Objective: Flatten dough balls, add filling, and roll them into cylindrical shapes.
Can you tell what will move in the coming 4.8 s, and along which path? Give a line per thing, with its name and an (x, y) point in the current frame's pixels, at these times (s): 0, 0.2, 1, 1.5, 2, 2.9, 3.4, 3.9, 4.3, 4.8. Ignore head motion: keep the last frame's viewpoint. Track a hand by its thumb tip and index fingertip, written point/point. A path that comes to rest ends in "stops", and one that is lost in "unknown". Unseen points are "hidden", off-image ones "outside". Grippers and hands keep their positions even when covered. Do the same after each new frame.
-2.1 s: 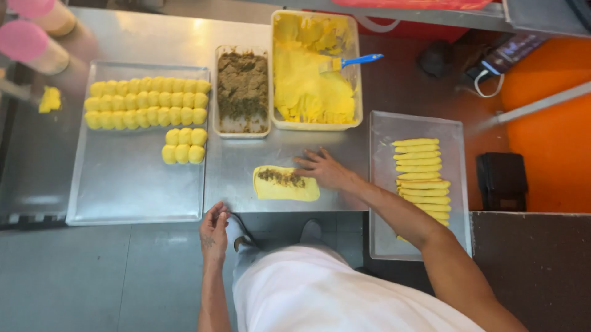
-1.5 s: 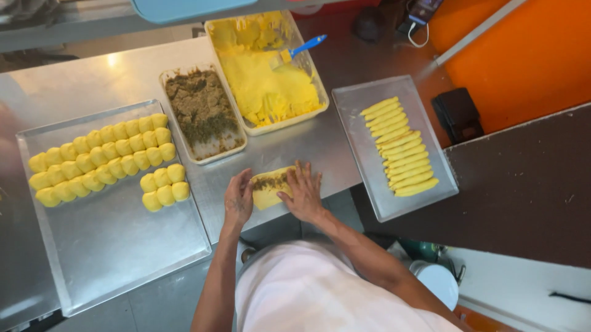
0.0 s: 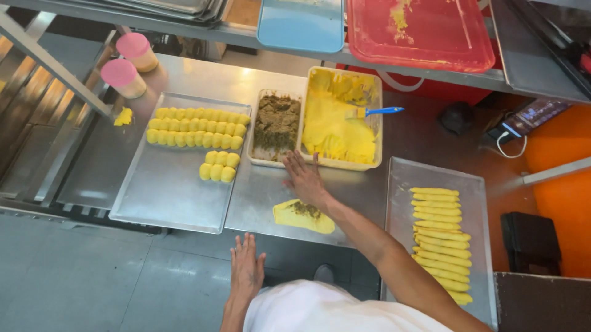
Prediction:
yellow dough piece with filling: (303, 216) (303, 216) (319, 219) (311, 225) (316, 233) (439, 227) (445, 223) stops
yellow dough piece: (205, 172) (205, 172) (205, 172) (205, 172) (205, 172) (205, 172) (205, 172) (205, 172) (209, 174) (242, 193)
left hand: (263, 253)/(252, 236) (269, 239)/(262, 221) (306, 224)/(292, 206) (312, 238)/(296, 214) (310, 247)/(305, 224) (421, 226)/(425, 219) (418, 225)/(420, 221) (224, 193)/(223, 191) (215, 173)/(206, 173) (245, 193)/(244, 186)
right hand: (282, 182)/(282, 158) (285, 188)/(284, 165) (378, 220)/(371, 216) (323, 226)/(313, 211) (332, 233)/(319, 218) (453, 232)/(452, 216) (464, 222)/(462, 209) (365, 167)/(366, 170) (359, 173)/(364, 166) (357, 164)/(368, 158)

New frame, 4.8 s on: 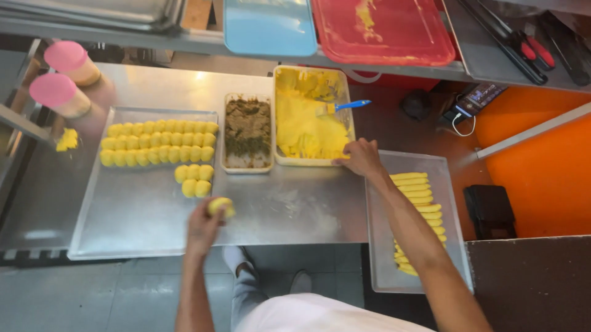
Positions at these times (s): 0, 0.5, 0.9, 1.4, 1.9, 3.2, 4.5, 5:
yellow dough piece: (221, 207) (304, 218) (302, 219) (305, 222) (301, 219) (282, 225) (286, 220) (272, 223)
left hand: (225, 207)/(222, 199) (300, 209)/(300, 205) (291, 213)/(292, 207) (294, 215)/(294, 210) (297, 221)/(296, 211) (262, 224)/(257, 216) (233, 244)/(230, 235) (183, 256)/(185, 245)
right hand: (335, 162)/(344, 154) (331, 215)/(312, 215) (305, 243)/(306, 228) (307, 249)/(306, 230) (296, 242)/(300, 224) (269, 241)/(289, 225) (329, 165)/(329, 160) (276, 230)/(289, 213)

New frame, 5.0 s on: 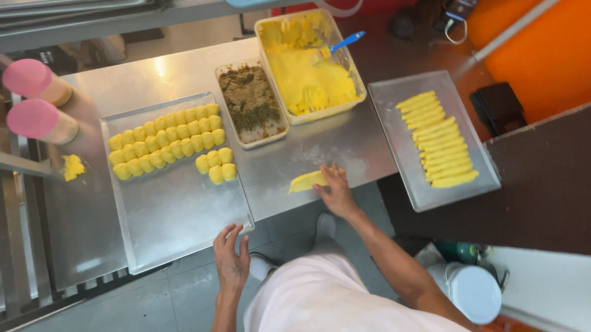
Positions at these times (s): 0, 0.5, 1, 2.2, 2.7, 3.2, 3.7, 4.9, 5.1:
yellow dough piece: (309, 181) (315, 177) (331, 172) (314, 176) (314, 176) (314, 176) (314, 176) (315, 171) (313, 170)
left hand: (245, 237)/(242, 227) (253, 243)/(252, 232) (321, 172)/(317, 162) (287, 148)/(277, 142) (282, 152)/(273, 146) (284, 150)/(273, 141) (273, 158)/(274, 148) (274, 278)/(268, 272) (288, 303)/(279, 292)
right hand: (315, 186)/(321, 166) (297, 202)/(312, 177) (346, 197)/(348, 177) (294, 139)/(288, 127) (270, 143)/(272, 142) (275, 132)/(278, 134) (290, 129)/(278, 113) (304, 179)/(297, 169) (318, 180)/(301, 168)

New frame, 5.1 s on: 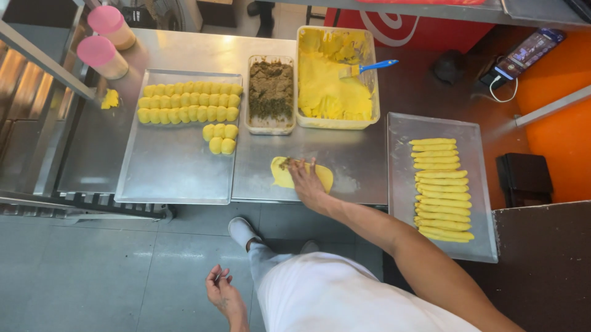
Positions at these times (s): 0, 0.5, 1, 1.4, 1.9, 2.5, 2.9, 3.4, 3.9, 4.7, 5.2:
yellow dough piece: (301, 174) (300, 175) (297, 175) (294, 171) (291, 167) (291, 171) (295, 170) (295, 172) (288, 166) (295, 172) (293, 172)
left hand: (221, 281)/(218, 268) (228, 247)/(233, 233) (200, 191)/(207, 182) (180, 167)/(186, 162) (181, 168)/(187, 163) (214, 195)/(221, 189) (228, 213)/(235, 204) (226, 181)/(233, 179) (221, 178)/(229, 174) (222, 182)/(230, 179) (243, 176)/(252, 171)
right hand: (300, 184)/(289, 167) (343, 191)/(324, 180) (309, 192)/(310, 173) (266, 165)/(283, 153) (257, 173)/(272, 163) (291, 177)/(287, 162) (314, 180)/(315, 166) (289, 185)/(303, 175) (278, 177)/(295, 159) (301, 188)/(315, 172) (292, 194)/(305, 177)

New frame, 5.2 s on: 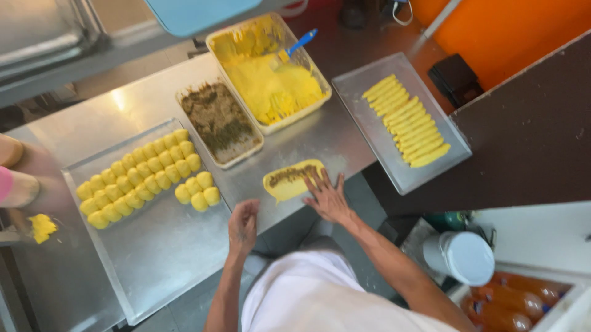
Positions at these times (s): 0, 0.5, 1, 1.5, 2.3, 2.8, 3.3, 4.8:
yellow dough piece: (294, 180) (292, 183) (292, 183) (292, 183) (292, 183) (292, 183) (313, 171) (321, 181)
left hand: (253, 212)/(257, 203) (233, 242)/(236, 233) (212, 262)/(212, 253) (219, 268)/(218, 259) (222, 265)/(222, 257) (268, 196)/(259, 184) (302, 192)/(282, 182) (317, 206)/(303, 192)
right hand: (304, 199)/(304, 177) (237, 164)/(236, 138) (258, 155)/(241, 157) (252, 160)/(251, 147) (265, 169)/(242, 150) (281, 163)/(275, 148) (367, 140)/(360, 135) (332, 181)/(316, 173)

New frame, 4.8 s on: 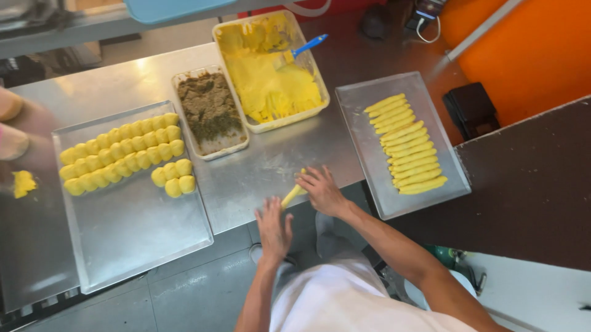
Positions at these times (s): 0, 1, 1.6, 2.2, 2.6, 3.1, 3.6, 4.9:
yellow dough piece: (294, 192) (365, 157) (415, 111) hidden hidden hidden hidden (409, 129)
yellow dough ball: (159, 177) (159, 177) (159, 177) (159, 177) (157, 175) (266, 221) (304, 195) (294, 183)
left hand: (290, 216)/(280, 198) (345, 179)/(339, 172) (381, 141)/(379, 130) (154, 211)/(151, 209) (161, 172)/(155, 170) (271, 225)/(260, 213) (309, 198)/(303, 186) (282, 180)/(284, 176)
right hand: (312, 193)/(297, 182) (357, 159)/(351, 151) (417, 115)/(414, 101) (318, 123)/(316, 124) (318, 126)/(314, 117) (308, 126)/(306, 114) (322, 118)/(312, 102) (299, 203)/(294, 187)

